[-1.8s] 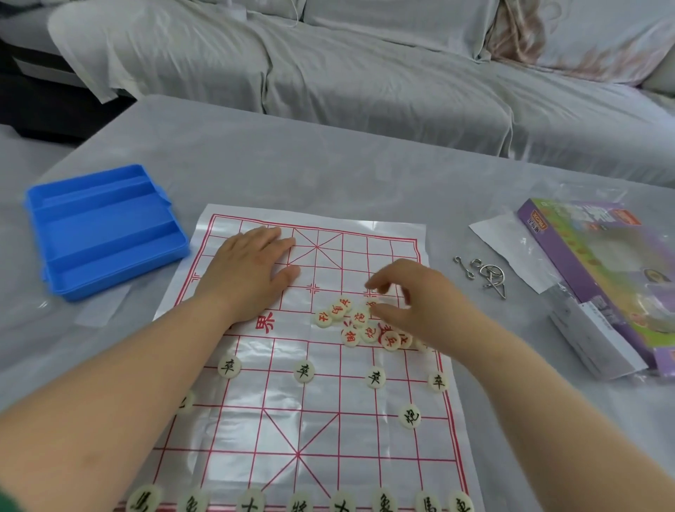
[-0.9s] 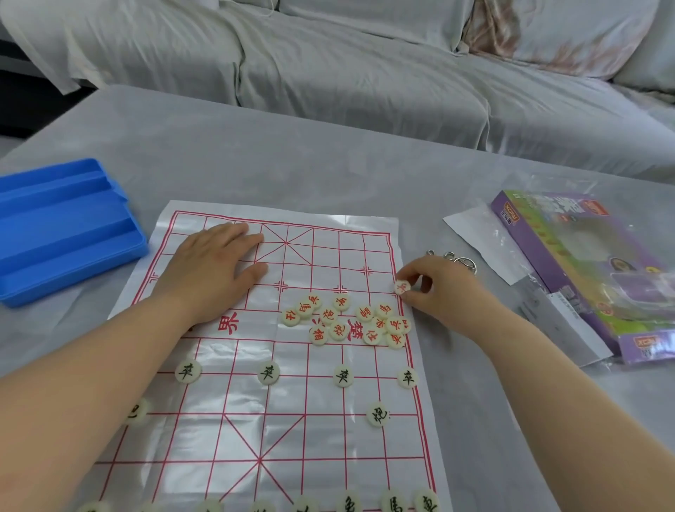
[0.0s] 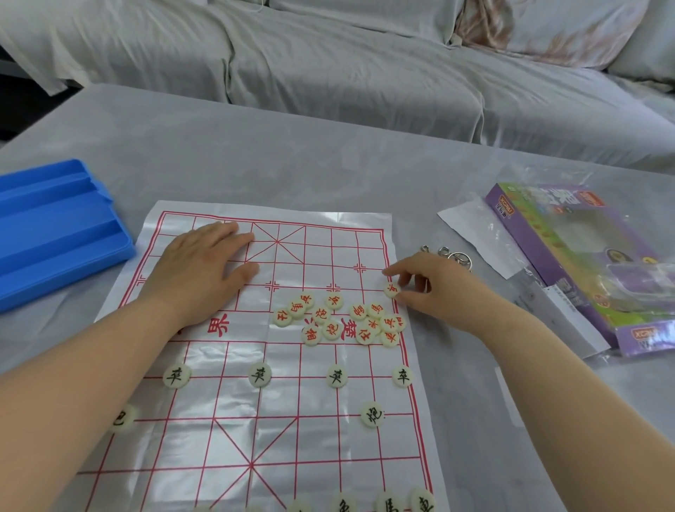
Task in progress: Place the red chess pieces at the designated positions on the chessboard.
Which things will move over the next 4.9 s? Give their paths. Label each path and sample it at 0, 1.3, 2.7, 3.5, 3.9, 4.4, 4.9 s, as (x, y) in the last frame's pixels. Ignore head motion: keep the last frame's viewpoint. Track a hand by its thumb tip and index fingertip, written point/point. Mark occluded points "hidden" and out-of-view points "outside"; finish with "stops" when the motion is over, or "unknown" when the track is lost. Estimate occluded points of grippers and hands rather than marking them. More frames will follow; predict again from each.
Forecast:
round red soldier chess piece: (389, 323) (359, 271) (333, 287) stops
round red soldier chess piece: (306, 300) (306, 300) (308, 299) (288, 268) (274, 286) (272, 281) (269, 285)
left hand: (257, 260)/(252, 223) (258, 261)/(254, 224) (258, 261)/(248, 225) (235, 241)/(247, 228) (186, 242)/(211, 225) (165, 263)/(190, 243) (166, 262)/(188, 241)
right hand: (387, 287)/(375, 270) (355, 267)/(343, 252) (303, 302)/(292, 282) (280, 268)/(263, 253) (273, 285)/(255, 262) (265, 286)/(253, 268) (305, 282)/(292, 268)

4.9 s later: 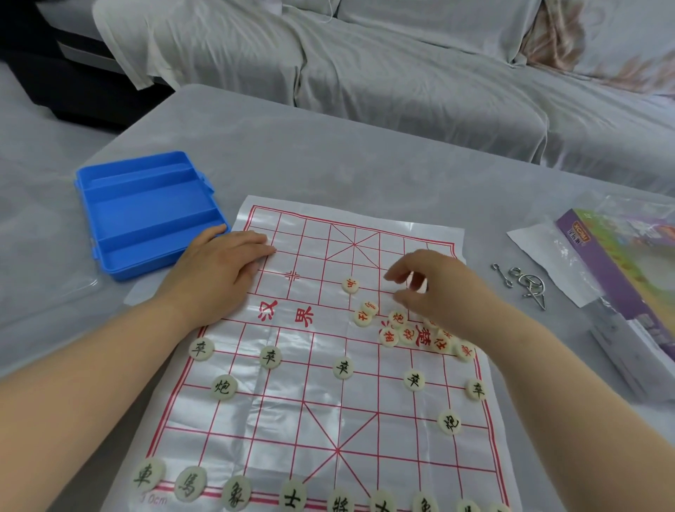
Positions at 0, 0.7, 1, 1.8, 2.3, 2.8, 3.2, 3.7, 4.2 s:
round red soldier chess piece: (370, 307) (379, 301) (343, 295) (320, 281) stops
round red cannon chess piece: (408, 334) (408, 334) (408, 334) (408, 334) (408, 334) (408, 334) (408, 334) (409, 333) (433, 276)
right hand: (387, 286)/(374, 272) (372, 298)/(363, 281) (338, 289)/(323, 271) (413, 303)/(407, 295) (428, 337)/(419, 307) (425, 347)/(415, 309) (379, 334)/(363, 306) (389, 329)/(384, 302) (430, 270)/(414, 252)

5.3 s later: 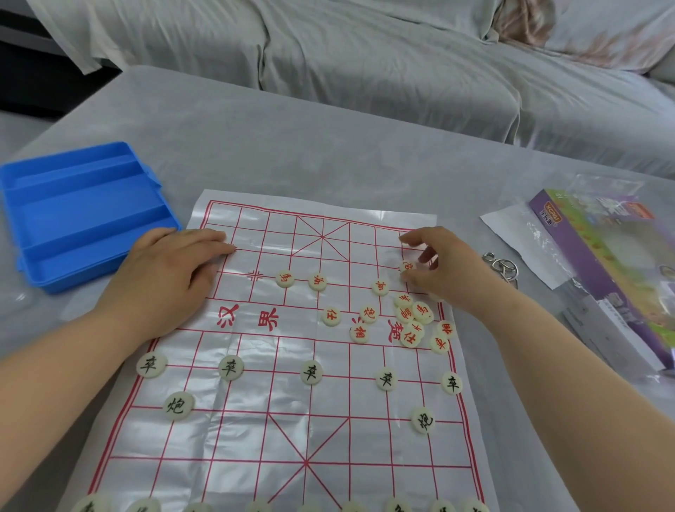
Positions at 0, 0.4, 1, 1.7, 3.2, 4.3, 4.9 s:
round red cannon chess piece: (369, 314) (370, 312) (342, 265) (245, 249) (228, 247) stops
round red advisor chess piece: (410, 338) hidden hidden hidden hidden (408, 333) (328, 225)
left hand: (214, 261)/(234, 241) (216, 257)/(235, 237) (210, 254)/(236, 231) (188, 256)/(206, 247) (186, 287)/(204, 267) (186, 289)/(201, 269) (191, 284)/(208, 261)
right hand: (396, 265)/(392, 235) (367, 312)/(347, 289) (319, 262)/(330, 252) (238, 252)/(229, 231) (392, 325)/(379, 308) (393, 333)/(392, 310) (314, 218)/(321, 209)

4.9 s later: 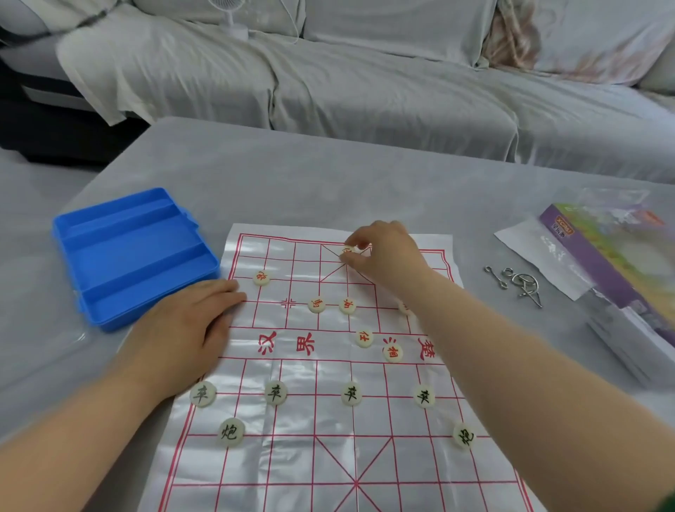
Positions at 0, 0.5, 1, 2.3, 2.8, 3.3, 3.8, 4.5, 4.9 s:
round cream chess piece with red character: hidden (434, 328) hidden (352, 255) (348, 242) (348, 248) stops
right hand: (337, 245)/(342, 236) (433, 288)/(434, 288) (412, 311)/(412, 287) (343, 248)/(343, 239) (334, 245)/(340, 236) (342, 243)/(341, 236) (344, 239)/(351, 228) (442, 330)/(433, 307) (434, 330)/(426, 316)

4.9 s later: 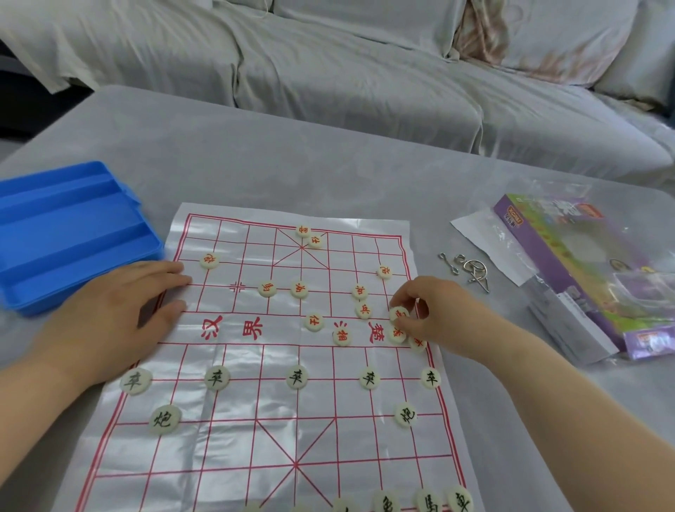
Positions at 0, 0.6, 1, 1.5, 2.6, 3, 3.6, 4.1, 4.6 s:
round red horse chess piece: (399, 315) (348, 236) (342, 234) (348, 235) (378, 225) (376, 237) stops
round red chariot chess piece: (418, 342) (418, 342) (418, 342) (418, 342) (418, 342) (418, 342) (418, 342) (417, 334) (413, 251)
right hand: (387, 314)/(381, 300) (344, 236)/(335, 224) (342, 237)/(337, 214) (346, 231)/(337, 224) (374, 225)/(369, 216) (372, 235)/(366, 220) (418, 338)/(415, 319) (403, 340)/(399, 322) (406, 252)/(407, 243)

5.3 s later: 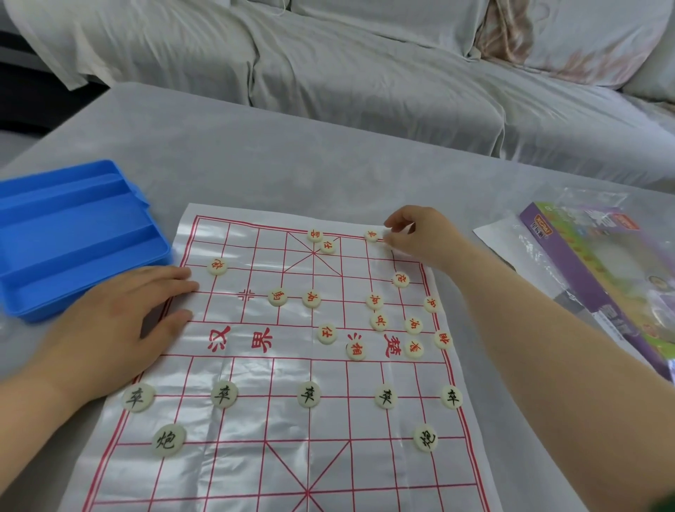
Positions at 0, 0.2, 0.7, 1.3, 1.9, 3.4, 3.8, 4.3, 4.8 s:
round red horse chess piece: (372, 235) (371, 236) (370, 237) (390, 245) stops
round red chariot chess piece: (413, 347) (413, 347) (413, 347) (413, 347) (413, 347) (414, 345) (428, 247) (312, 211) (197, 215)
left hand: (189, 312)/(195, 282) (189, 312)/(196, 282) (187, 314)/(196, 282) (188, 311)/(195, 283) (189, 311)/(196, 280) (190, 313)/(196, 278) (191, 316)/(196, 282) (195, 312)/(202, 277) (195, 305)/(203, 269)
right hand: (381, 232)/(381, 224) (360, 232)/(372, 226) (361, 240)/(357, 217) (419, 245)/(409, 232) (411, 241)/(407, 229) (403, 344)/(394, 324) (421, 246)/(418, 234) (310, 212)/(301, 201) (204, 214)/(191, 206)

